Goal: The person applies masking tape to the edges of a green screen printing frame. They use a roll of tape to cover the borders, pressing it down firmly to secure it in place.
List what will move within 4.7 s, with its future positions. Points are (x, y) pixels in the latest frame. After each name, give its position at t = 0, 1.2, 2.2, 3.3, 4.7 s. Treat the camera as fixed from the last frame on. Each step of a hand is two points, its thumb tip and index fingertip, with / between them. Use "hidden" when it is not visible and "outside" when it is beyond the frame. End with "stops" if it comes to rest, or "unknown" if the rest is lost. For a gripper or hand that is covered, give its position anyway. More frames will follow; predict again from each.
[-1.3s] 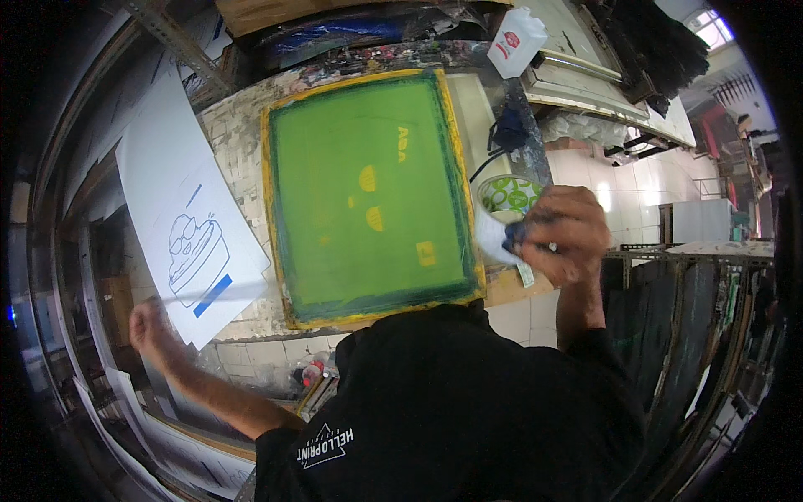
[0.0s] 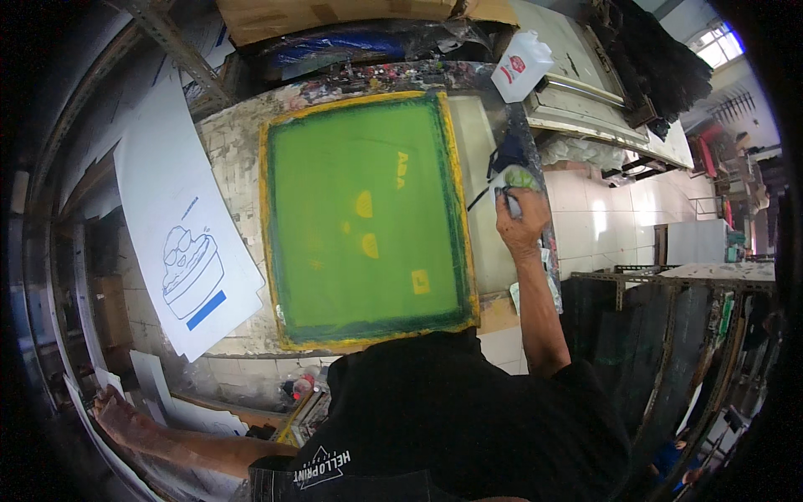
roll of clear tape with green core: (516, 190) (504, 208) (504, 208) (504, 208) (416, 317)
left hand: (103, 397)/(98, 388) (248, 141)/(242, 142) (312, 137)/(301, 110) (269, 160)/(250, 156) (396, 339)/(386, 318)
right hand: (504, 199)/(513, 193) (448, 109)/(451, 116) (350, 127)/(359, 101) (513, 161)/(527, 145) (437, 340)/(421, 323)

